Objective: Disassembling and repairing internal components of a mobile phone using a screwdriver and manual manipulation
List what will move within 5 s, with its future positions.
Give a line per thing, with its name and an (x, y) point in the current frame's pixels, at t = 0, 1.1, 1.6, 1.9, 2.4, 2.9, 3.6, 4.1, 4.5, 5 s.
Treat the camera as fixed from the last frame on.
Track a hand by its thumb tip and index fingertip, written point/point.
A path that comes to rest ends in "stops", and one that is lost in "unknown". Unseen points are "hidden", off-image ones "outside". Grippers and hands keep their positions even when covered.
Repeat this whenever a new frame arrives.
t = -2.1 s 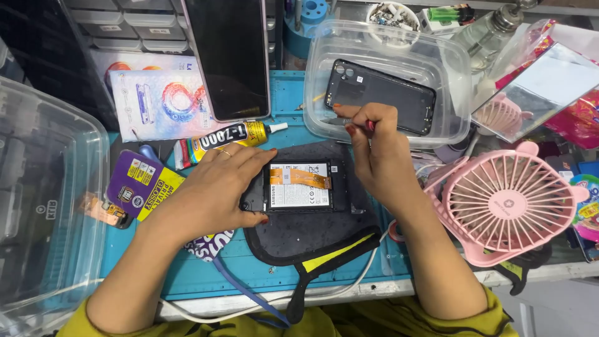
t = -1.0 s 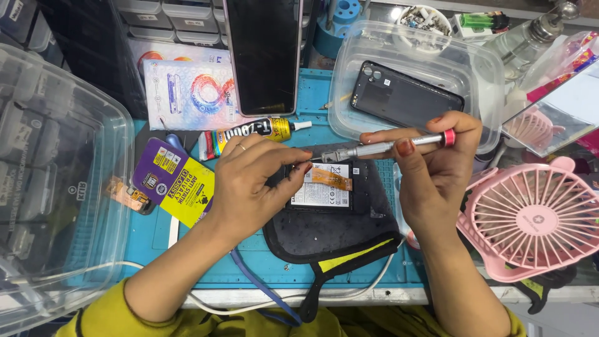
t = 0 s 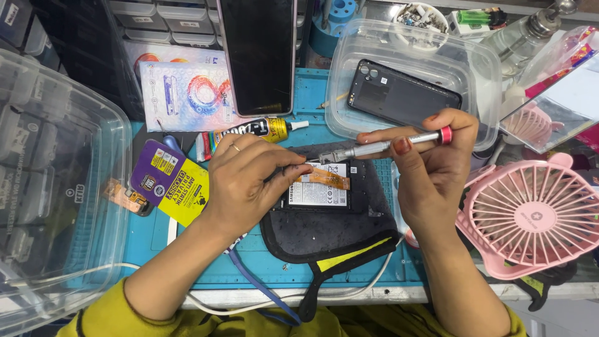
silver screwdriver with red cap: (382, 147) (433, 140) (429, 135) (416, 139) (410, 138) (406, 143) (402, 143) (397, 140) stops
left hand: (309, 167)/(298, 164) (314, 172)/(305, 169) (321, 197)/(314, 194) (320, 202)/(314, 196) (320, 202)/(313, 196) (320, 202)/(313, 198) (319, 202)/(311, 198) (317, 205)/(309, 197) stops
right hand: (402, 139)/(428, 131) (438, 124)/(463, 120) (432, 123)/(449, 113) (418, 127)/(433, 117) (412, 126)/(427, 116) (403, 137)/(413, 128) (388, 151)/(403, 116) (371, 149)/(400, 122) (378, 158)/(393, 124) (372, 151)/(403, 121)

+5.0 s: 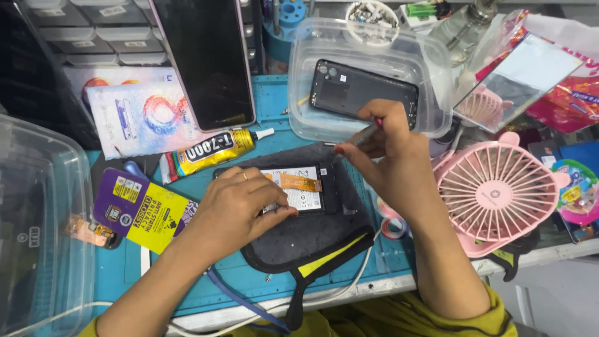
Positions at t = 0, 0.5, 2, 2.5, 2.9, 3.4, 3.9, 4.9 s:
silver screwdriver with red cap: (361, 137) (373, 135) (351, 184) (352, 169) stops
left hand: (294, 211)/(281, 206) (295, 195)/(281, 197) (276, 177)/(283, 195) (288, 188)/(287, 162) (288, 189)/(290, 164) (289, 194)/(291, 170) stops
right hand: (340, 150)/(364, 118) (349, 138)/(382, 107) (327, 189)/(388, 175) (337, 174)/(350, 148) (336, 173)/(347, 147) (331, 187)/(343, 152) (329, 184)/(346, 149) (335, 184)/(351, 153)

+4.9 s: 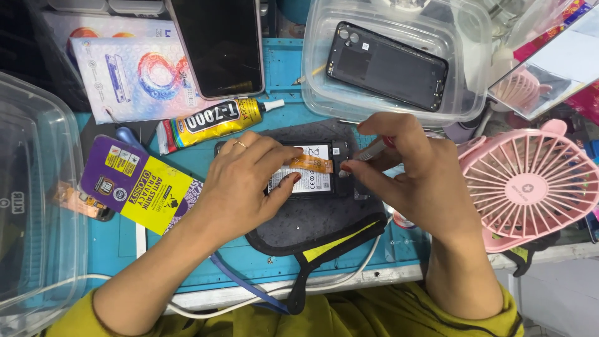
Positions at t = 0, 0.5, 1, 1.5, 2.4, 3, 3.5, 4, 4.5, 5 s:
silver screwdriver with red cap: (367, 154) (425, 143) (416, 92) (430, 123) (392, 141) (389, 146) (393, 148) (389, 156) (398, 158) (391, 154)
left hand: (295, 175)/(298, 153) (296, 177)/(299, 153) (296, 176)/(298, 154) (304, 167)/(299, 142) (308, 174)/(306, 169) (306, 175)/(305, 166) (305, 172)/(304, 163) (309, 173)/(300, 169) (318, 188)/(303, 141) (313, 198)/(317, 180)
right hand: (348, 169)/(370, 135) (389, 150)/(425, 128) (408, 91)/(427, 64) (421, 113)/(483, 85) (388, 133)/(433, 99) (384, 141)/(430, 113) (390, 142)/(438, 111) (381, 154)/(436, 125) (383, 154)/(436, 133) (375, 153)/(395, 130)

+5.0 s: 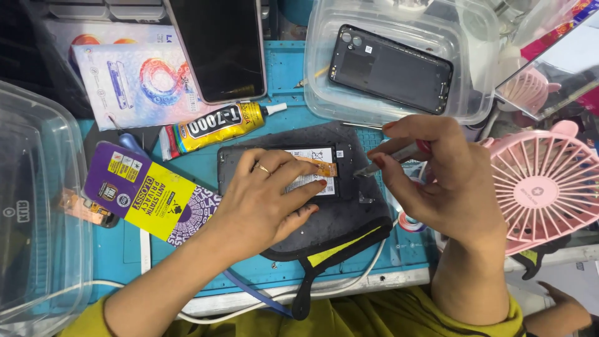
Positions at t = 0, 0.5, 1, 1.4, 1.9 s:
silver screwdriver with red cap: (395, 158) (383, 166) (387, 163) stops
right hand: (379, 157)/(399, 134) (383, 178)/(377, 148) (368, 177)/(373, 151) (364, 175)/(389, 148) (366, 177)/(388, 145)

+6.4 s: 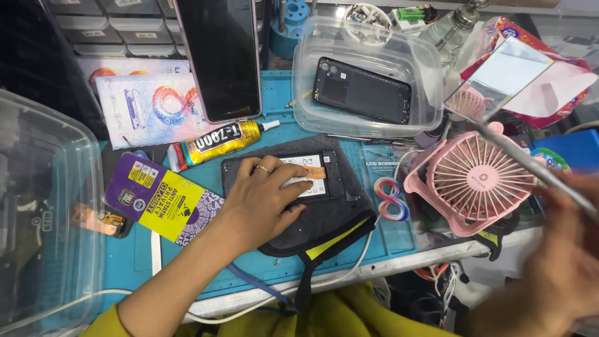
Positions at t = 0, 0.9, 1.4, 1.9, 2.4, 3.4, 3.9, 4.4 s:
silver screwdriver with red cap: (533, 167) (404, 142) (394, 211) (393, 209) (387, 213) (383, 211) (383, 211) (375, 208)
left hand: (302, 206)/(308, 185) (302, 206)/(307, 185) (327, 227)/(333, 196) (328, 226)/(333, 195) (330, 226)/(338, 192) stops
right hand: (550, 197)/(551, 193) (424, 145)/(437, 138) (424, 218)/(439, 214) (421, 216)/(434, 212) (408, 218)/(416, 226) (399, 221)/(407, 229) (399, 224)/(409, 228) (387, 221)/(392, 229)

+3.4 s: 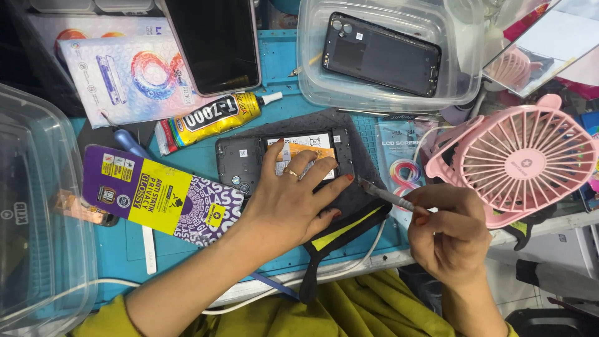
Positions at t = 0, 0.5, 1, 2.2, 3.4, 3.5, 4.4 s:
silver screwdriver with red cap: (402, 202) (401, 202) (392, 197) (388, 177) (393, 177) (393, 174) (460, 174)
left hand: (338, 212)/(349, 176) (338, 212)/(349, 176) (338, 212)/(349, 176) (340, 210)/(347, 177) (339, 210)/(346, 175) (339, 210)/(347, 175) (331, 190)/(327, 121)
right hand: (421, 215)/(430, 224) (420, 218)/(432, 224) (405, 213)/(411, 222) (384, 189)/(386, 161) (377, 190)/(391, 161) (375, 183)/(396, 162) (440, 176)/(471, 126)

